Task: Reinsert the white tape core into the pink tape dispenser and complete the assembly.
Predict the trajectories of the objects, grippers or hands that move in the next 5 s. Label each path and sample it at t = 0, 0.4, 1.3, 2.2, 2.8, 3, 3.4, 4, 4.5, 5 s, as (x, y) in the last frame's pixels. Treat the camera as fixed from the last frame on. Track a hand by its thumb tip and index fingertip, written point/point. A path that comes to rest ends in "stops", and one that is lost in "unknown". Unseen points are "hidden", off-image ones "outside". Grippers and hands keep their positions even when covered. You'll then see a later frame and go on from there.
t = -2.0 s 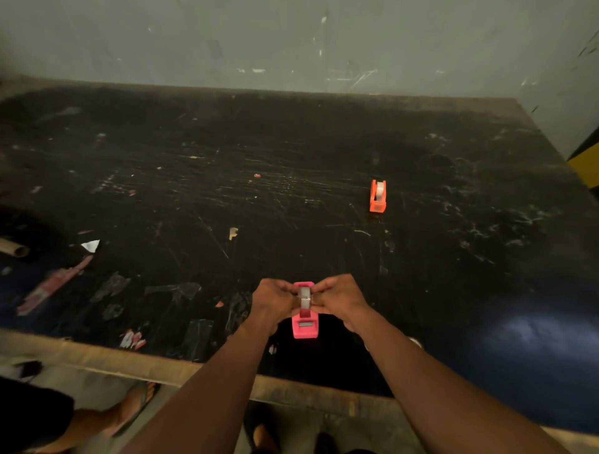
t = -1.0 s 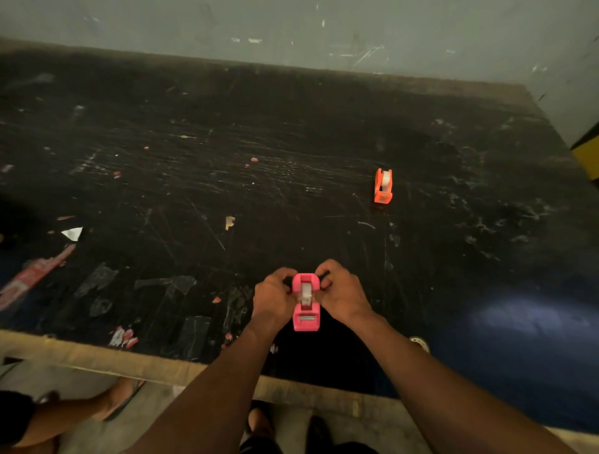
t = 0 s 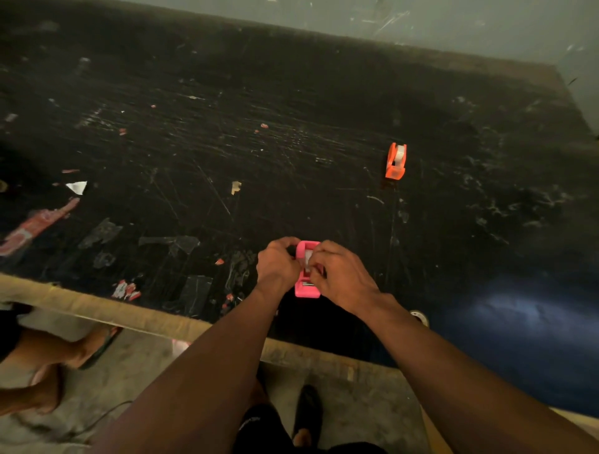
pink tape dispenser: (308, 269) (309, 269) (311, 268) (311, 268) (311, 269) (310, 269) (318, 242) (356, 161) (357, 158) (359, 157)
clear tape roll on white spool: (309, 259) (311, 261) (310, 263) (312, 262) (312, 262) (311, 262) (319, 235) (359, 155) stops
left hand: (306, 258)/(303, 243) (303, 261)/(300, 241) (301, 255)/(297, 237) (303, 259)/(298, 242) (304, 262)/(301, 248) (304, 261)/(302, 247) (310, 240)/(312, 224) (344, 167)/(343, 149) (350, 159)/(348, 148) (348, 157)/(349, 145)
right hand: (311, 270)/(308, 266) (317, 285)/(313, 282) (314, 310)/(316, 306) (309, 310)/(311, 311) (309, 294)/(332, 265) (312, 293)/(317, 268) (311, 262)/(324, 236) (353, 178)/(360, 154) (355, 174)/(363, 154) (359, 173)/(364, 157)

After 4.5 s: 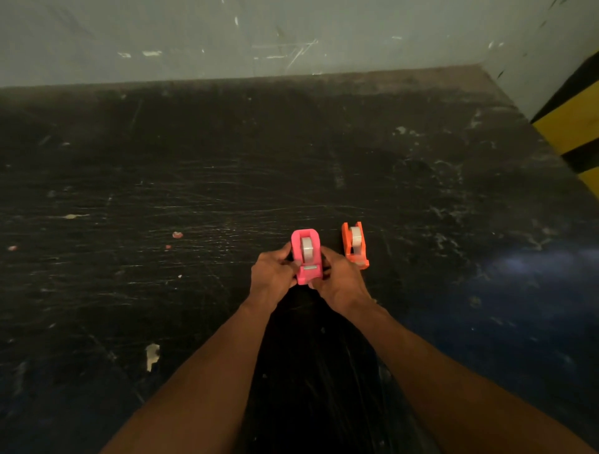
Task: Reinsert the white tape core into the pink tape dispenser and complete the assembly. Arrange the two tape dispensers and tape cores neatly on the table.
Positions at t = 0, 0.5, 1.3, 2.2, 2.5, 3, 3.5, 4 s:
white tape core ring: outside outside outside outside outside outside outside (278, 396)
yellowish-brown tape roll: hidden hidden hidden hidden hidden outside outside (332, 385)
left hand: (299, 263)/(292, 243) (295, 258)/(292, 237) (297, 253)/(289, 236) outside/(336, 448) outside outside outside (278, 443)/(279, 386)
right hand: (310, 281)/(312, 248) (314, 276)/(315, 249) (317, 275)/(325, 234) outside outside outside outside (330, 421)/(322, 371)

